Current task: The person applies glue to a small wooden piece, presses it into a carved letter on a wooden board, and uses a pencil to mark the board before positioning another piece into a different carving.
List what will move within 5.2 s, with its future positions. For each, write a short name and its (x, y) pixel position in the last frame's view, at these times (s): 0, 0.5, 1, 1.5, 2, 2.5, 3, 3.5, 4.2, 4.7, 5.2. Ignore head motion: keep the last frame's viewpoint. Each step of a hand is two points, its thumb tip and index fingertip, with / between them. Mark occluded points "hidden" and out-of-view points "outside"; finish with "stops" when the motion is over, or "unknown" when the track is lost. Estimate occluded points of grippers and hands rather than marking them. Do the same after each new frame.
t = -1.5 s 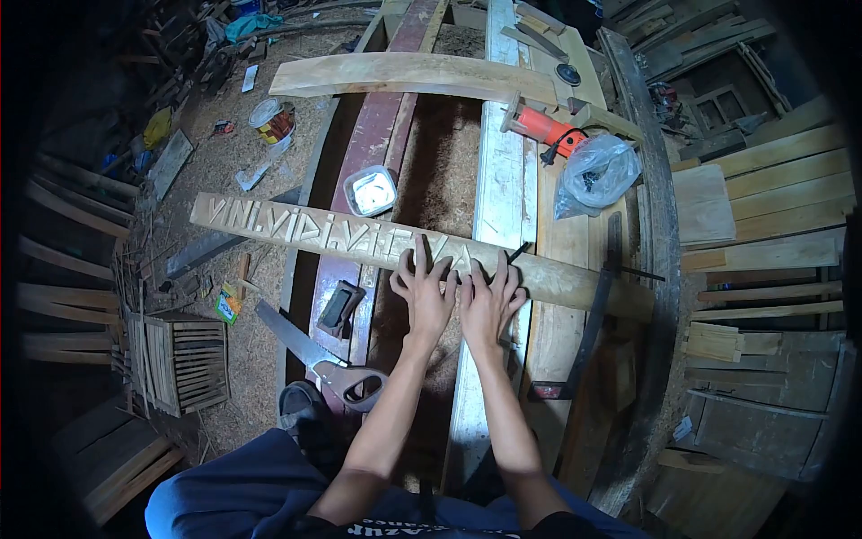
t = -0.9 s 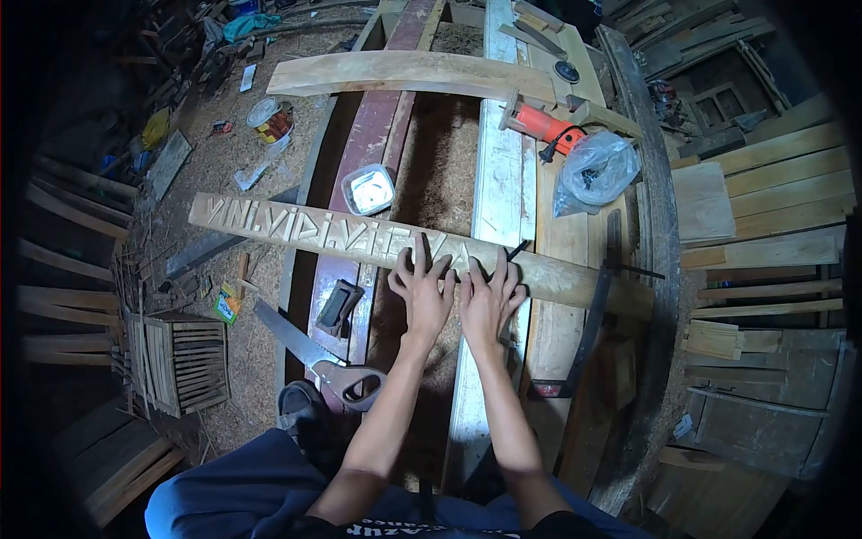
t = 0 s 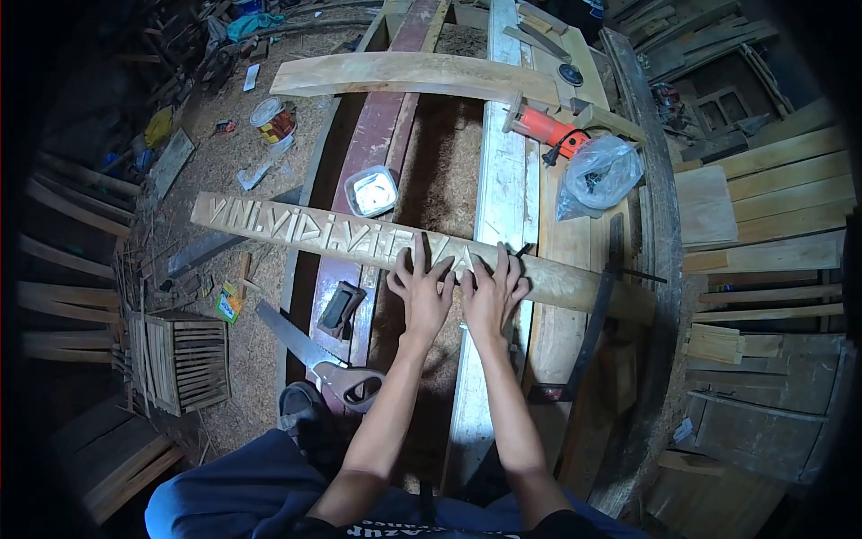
left hand: (449, 274)/(448, 257) (450, 273)/(450, 257) (451, 276)/(449, 256) (466, 299)/(463, 292) (451, 340)/(448, 335) (456, 319)/(449, 298) (450, 291)/(445, 261) (461, 287)/(454, 259) (463, 286)/(456, 261) (466, 289)/(462, 265) (444, 312)/(446, 283)
right hand: (468, 272)/(476, 256) (468, 272)/(476, 256) (462, 281)/(464, 263) (507, 286)/(513, 286) (507, 316)/(496, 315) (471, 303)/(486, 293) (467, 271)/(471, 256) (466, 274)/(467, 259) (469, 274)/(474, 257) (472, 274)/(475, 255) (507, 280)/(527, 253)

